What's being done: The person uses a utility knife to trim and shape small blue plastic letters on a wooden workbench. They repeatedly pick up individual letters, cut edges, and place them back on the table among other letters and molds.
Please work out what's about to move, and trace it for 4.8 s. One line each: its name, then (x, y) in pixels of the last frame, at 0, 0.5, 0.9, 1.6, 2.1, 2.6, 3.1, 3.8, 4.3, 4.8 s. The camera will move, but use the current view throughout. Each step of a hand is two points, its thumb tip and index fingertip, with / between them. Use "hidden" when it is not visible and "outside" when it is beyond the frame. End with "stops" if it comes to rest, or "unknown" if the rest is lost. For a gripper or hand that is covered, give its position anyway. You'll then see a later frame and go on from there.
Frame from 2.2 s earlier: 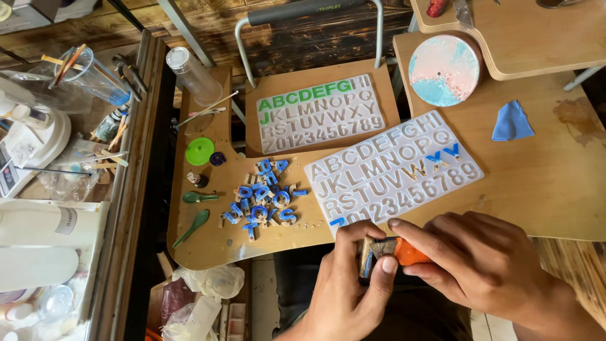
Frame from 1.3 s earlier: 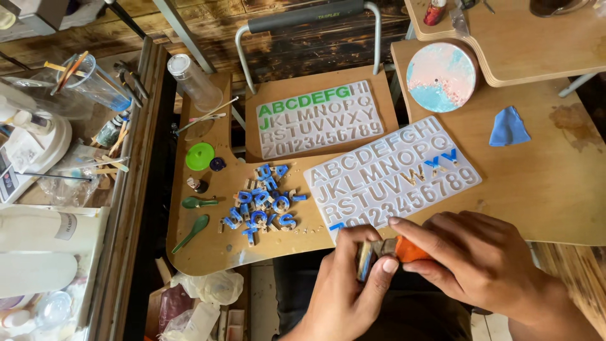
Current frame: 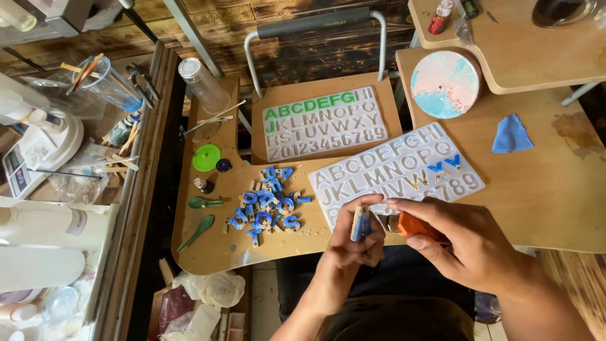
orange utility knife: (413, 225) (410, 249) (408, 250) (410, 243) (410, 245) (411, 249) (409, 246) (410, 241) (397, 227) (389, 220)
blue and gold letter V: (360, 224) (365, 235) (368, 239) (371, 248) (368, 245) (370, 246) (368, 251) (366, 243) (363, 227) (358, 220)
left hand: (369, 250)/(383, 202) (376, 265)/(371, 203) (392, 258)/(374, 207) (392, 251)/(381, 230) (391, 252)/(378, 224) (393, 254)/(380, 224) (392, 252)/(376, 234) (400, 261)/(375, 232) (379, 236)/(373, 217) (372, 225)/(365, 212)
right hand: (413, 236)/(395, 204) (411, 263)/(393, 225) (405, 262)/(392, 227) (406, 253)/(396, 216) (407, 255)/(394, 218) (406, 257)/(395, 222) (404, 255)/(394, 218) (408, 252)/(397, 215) (396, 234)/(385, 206) (387, 226)/(378, 204)

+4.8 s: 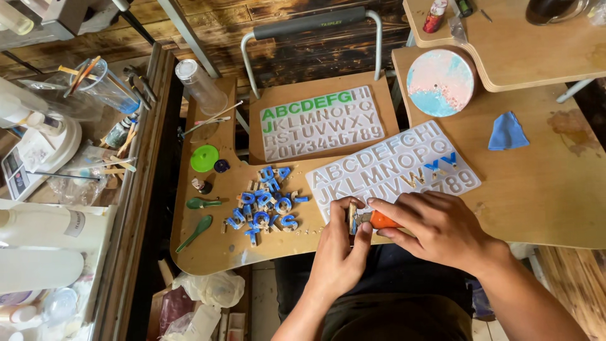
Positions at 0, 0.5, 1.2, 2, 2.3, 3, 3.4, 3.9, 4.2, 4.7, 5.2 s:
orange utility knife: (383, 220) (398, 199) (405, 199) (404, 262) (404, 260) (406, 244) (405, 230) (403, 248) (403, 246) (403, 241) (405, 223)
blue and gold letter V: (353, 220) (359, 221) (354, 223) (366, 237) (368, 241) (369, 244) (365, 235) (366, 233) (367, 237) (365, 241) (358, 242)
left hand: (367, 224)/(361, 212) (361, 226)/(374, 221) (342, 223)/(364, 222) (388, 275)/(371, 215) (390, 269)/(374, 220) (387, 255)/(370, 222) (384, 244)/(369, 213) (386, 254)/(367, 211) (386, 252)/(369, 217) (384, 249)/(370, 220) (380, 239)/(366, 224)
right hand: (382, 225)/(373, 204) (396, 207)/(386, 180) (402, 210)/(387, 179) (402, 275)/(391, 239) (399, 272)/(393, 238) (400, 256)/(395, 221) (398, 242)/(395, 211) (397, 261)/(388, 228) (397, 259)/(388, 223) (395, 254)/(390, 219) (399, 235)/(395, 204)

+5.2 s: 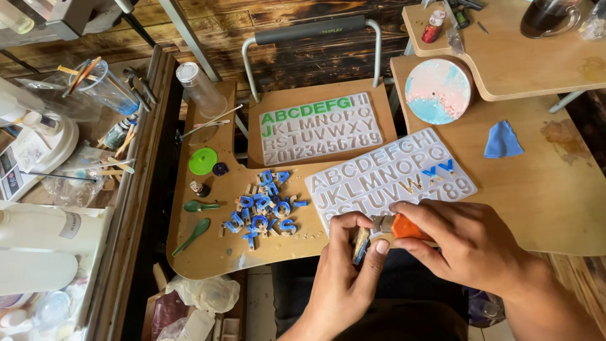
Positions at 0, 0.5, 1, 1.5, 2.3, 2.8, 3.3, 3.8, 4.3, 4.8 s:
orange utility knife: (406, 227) (414, 226) (403, 227) (407, 228) (414, 244) (418, 241) (423, 249) (431, 251) (412, 227) (410, 256)
blue and gold letter V: (361, 246) (358, 233) (368, 235) (367, 231) (372, 241) (364, 245) (361, 246) (362, 239) (356, 238) (360, 245)
left hand: (382, 242)/(368, 228) (347, 223)/(367, 217) (360, 231)/(372, 229) (365, 238)/(366, 229) (377, 259)/(353, 232) (366, 253)/(358, 244) (366, 261)/(373, 221) (359, 251)/(378, 240) (369, 263)/(368, 235) (386, 283)/(369, 241)
right hand: (400, 239)/(397, 209) (406, 242)/(400, 207) (382, 237)/(380, 218) (384, 236)/(379, 222) (389, 245)/(376, 229) (390, 242)/(382, 230) (395, 252)/(385, 243) (403, 261)/(422, 217) (417, 245)/(401, 204) (408, 267)/(393, 229)

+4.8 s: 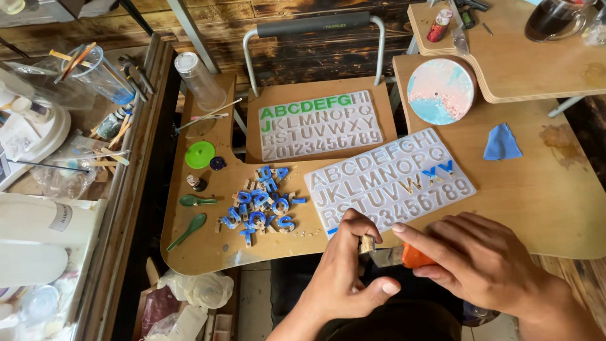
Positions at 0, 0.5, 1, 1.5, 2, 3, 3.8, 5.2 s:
orange utility knife: (416, 256) (411, 254) (409, 253) (409, 252) (409, 251) (410, 258) (409, 253) (444, 233)
left hand: (394, 283)/(375, 240) (392, 261)/(378, 235) (390, 260)/(376, 234) (391, 265)/(377, 239) (391, 262)/(376, 239) (393, 268)/(376, 242) (391, 265)/(375, 243) (356, 234)/(371, 245)
right hand: (413, 267)/(399, 229) (405, 265)/(393, 230) (401, 264)/(389, 227) (402, 265)/(390, 229) (400, 264)/(390, 225) (402, 272)/(392, 232) (400, 265)/(392, 227) (423, 240)/(414, 217)

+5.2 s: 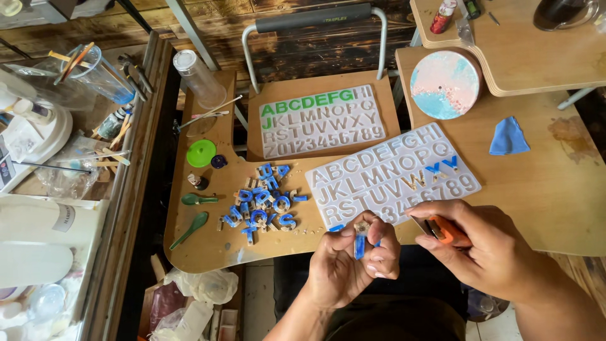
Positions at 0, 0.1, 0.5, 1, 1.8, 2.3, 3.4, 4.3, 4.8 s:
orange utility knife: (445, 232) (443, 233) (428, 237) (419, 219) (422, 229) (421, 232) (408, 247) (402, 242) (400, 240)
blue and gold letter V: (361, 241) (362, 240) (361, 227) (377, 220) (376, 225) (381, 233) (373, 242) (369, 248) (366, 248)
left hand: (354, 235)/(371, 245) (355, 236)/(371, 245) (347, 223)/(364, 221) (365, 222)/(378, 210) (392, 240)/(371, 215) (362, 230)/(392, 230) (389, 257)/(378, 218) (381, 251)/(376, 223) (380, 247)/(377, 227)
right hand: (424, 240)/(415, 216) (421, 241)/(412, 217) (399, 243)/(416, 237) (395, 223)/(396, 206) (393, 231)/(394, 223) (395, 236)/(384, 211) (401, 260)/(397, 227) (394, 255)/(389, 222) (391, 253)/(390, 220)

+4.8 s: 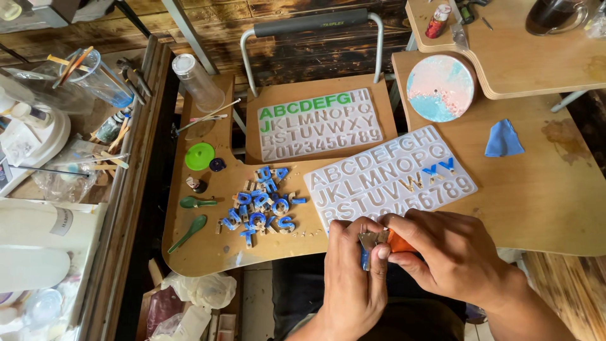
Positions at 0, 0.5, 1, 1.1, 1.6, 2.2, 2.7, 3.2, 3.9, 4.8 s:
orange utility knife: (400, 242) (425, 229) (427, 229) (429, 226) (433, 220) (438, 226) (443, 227) (440, 228) (400, 244) (399, 255)
blue and gold letter V: (366, 249) (369, 238) (373, 226) (375, 225) (378, 225) (382, 231) (383, 233) (389, 232) (367, 234) (365, 249)
left hand: (380, 249)/(376, 228) (375, 259)/(365, 203) (390, 240)/(365, 200) (390, 239)/(369, 201) (370, 234)/(370, 204) (374, 239)/(372, 222) (353, 230)/(373, 227) (383, 256)/(386, 224) (382, 260)/(376, 216) (380, 265)/(372, 229)
right hand: (391, 254)/(390, 222) (398, 241)/(391, 215) (398, 233)/(390, 218) (392, 233)/(390, 214) (400, 220)/(399, 216) (399, 230)/(399, 215) (405, 229)/(404, 221) (400, 237)/(405, 225) (389, 255)/(389, 223) (390, 276)/(384, 232)

